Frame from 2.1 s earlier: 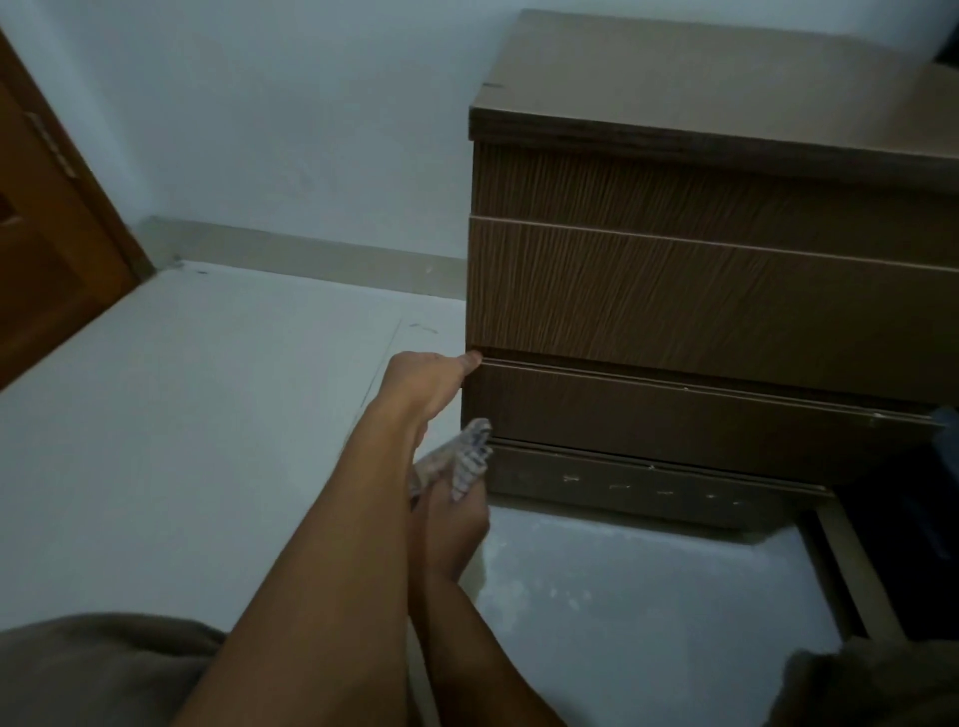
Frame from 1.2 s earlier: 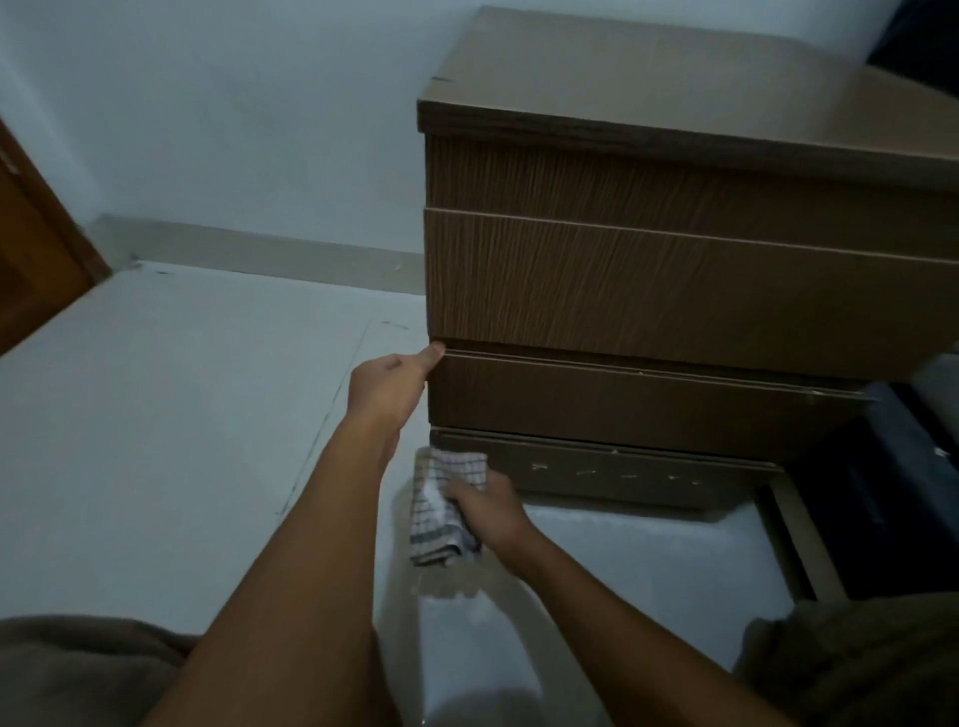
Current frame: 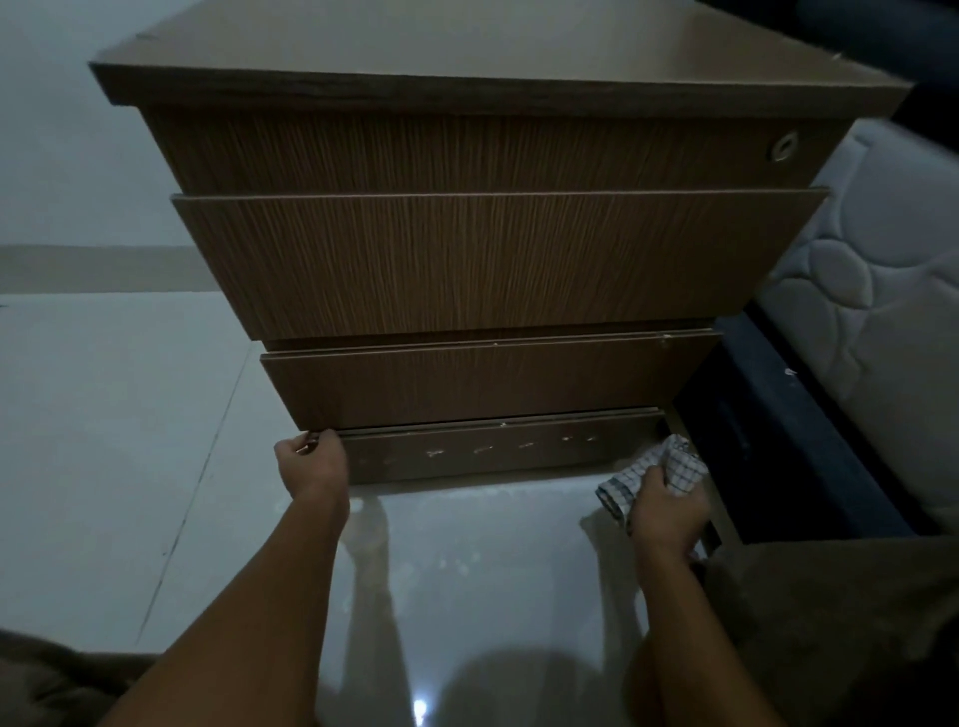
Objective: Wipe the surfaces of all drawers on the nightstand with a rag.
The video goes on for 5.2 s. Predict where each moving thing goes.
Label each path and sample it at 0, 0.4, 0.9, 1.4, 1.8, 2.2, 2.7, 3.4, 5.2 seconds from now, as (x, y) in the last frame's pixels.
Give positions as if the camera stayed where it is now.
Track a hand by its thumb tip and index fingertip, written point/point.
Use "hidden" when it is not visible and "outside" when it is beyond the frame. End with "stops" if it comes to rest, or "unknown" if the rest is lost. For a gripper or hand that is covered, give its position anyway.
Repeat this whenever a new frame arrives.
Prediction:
white checkered rag: (659, 472) (667, 452) (637, 431) (547, 443) (437, 456) (319, 469) (324, 464) (322, 457) hidden
bottom wooden drawer: (491, 448) (495, 455) (490, 465) (479, 466) (514, 463) (488, 467) (494, 465) (497, 464) (487, 451)
left hand: (326, 435)/(314, 434) (329, 439)/(312, 441) (327, 453)/(306, 454) (318, 458)/(310, 451) (297, 474)/(311, 458) (301, 480)/(314, 457) (294, 489)/(317, 461) (303, 483)/(317, 459) (313, 442)/(314, 444)
right hand: (655, 471)/(669, 460) (654, 467)/(671, 446) (643, 451)/(650, 415) (557, 466)/(563, 415) (450, 481)/(452, 421) (342, 473)/(332, 428) (338, 482)/(306, 441) (328, 475)/(304, 442) unknown

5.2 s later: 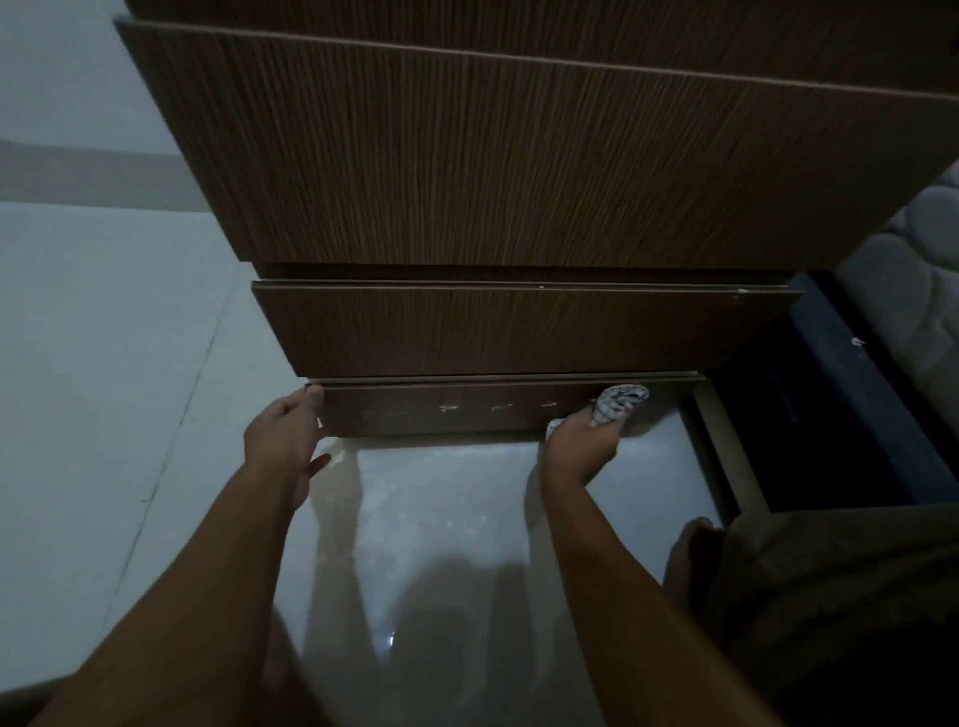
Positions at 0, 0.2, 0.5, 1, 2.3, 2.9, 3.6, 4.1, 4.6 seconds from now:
white checkered rag: hidden (545, 407) (470, 408) (341, 419) (588, 304) (341, 296) (303, 322) outside outside
left hand: (313, 389)/(313, 392) (315, 388)/(315, 388) (315, 385)/(315, 389) (304, 383)/(317, 403) (285, 329)/(270, 306) (255, 362)/(267, 306) (230, 308)/(280, 296) outside outside

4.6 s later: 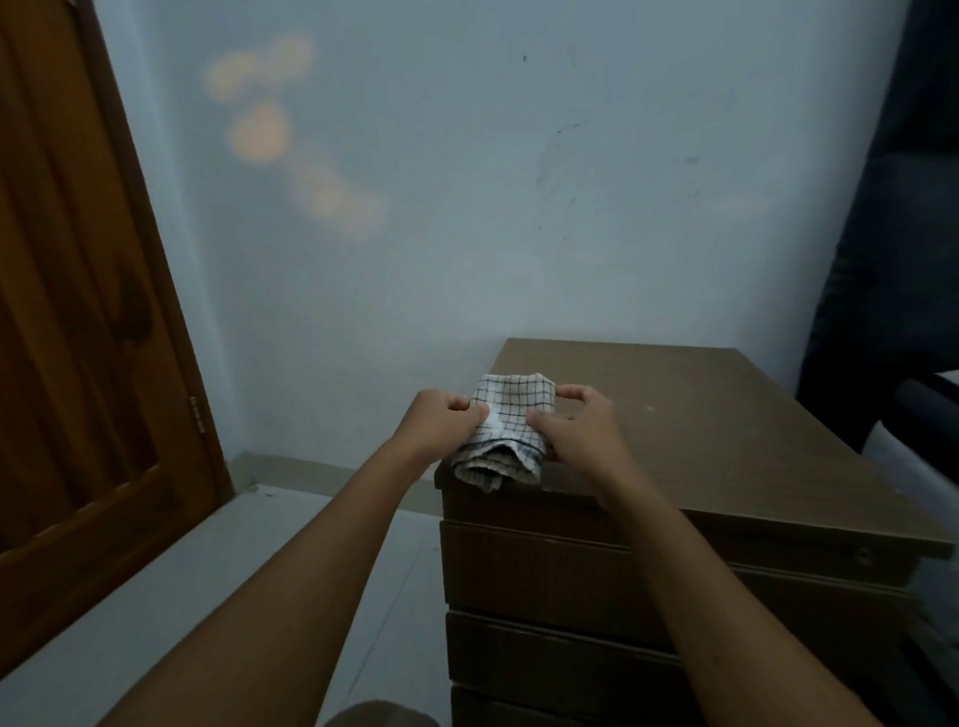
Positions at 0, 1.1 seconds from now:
left hand: (484, 405)/(482, 413) (475, 431)/(468, 417)
right hand: (527, 417)/(550, 391) (505, 450)/(512, 426)

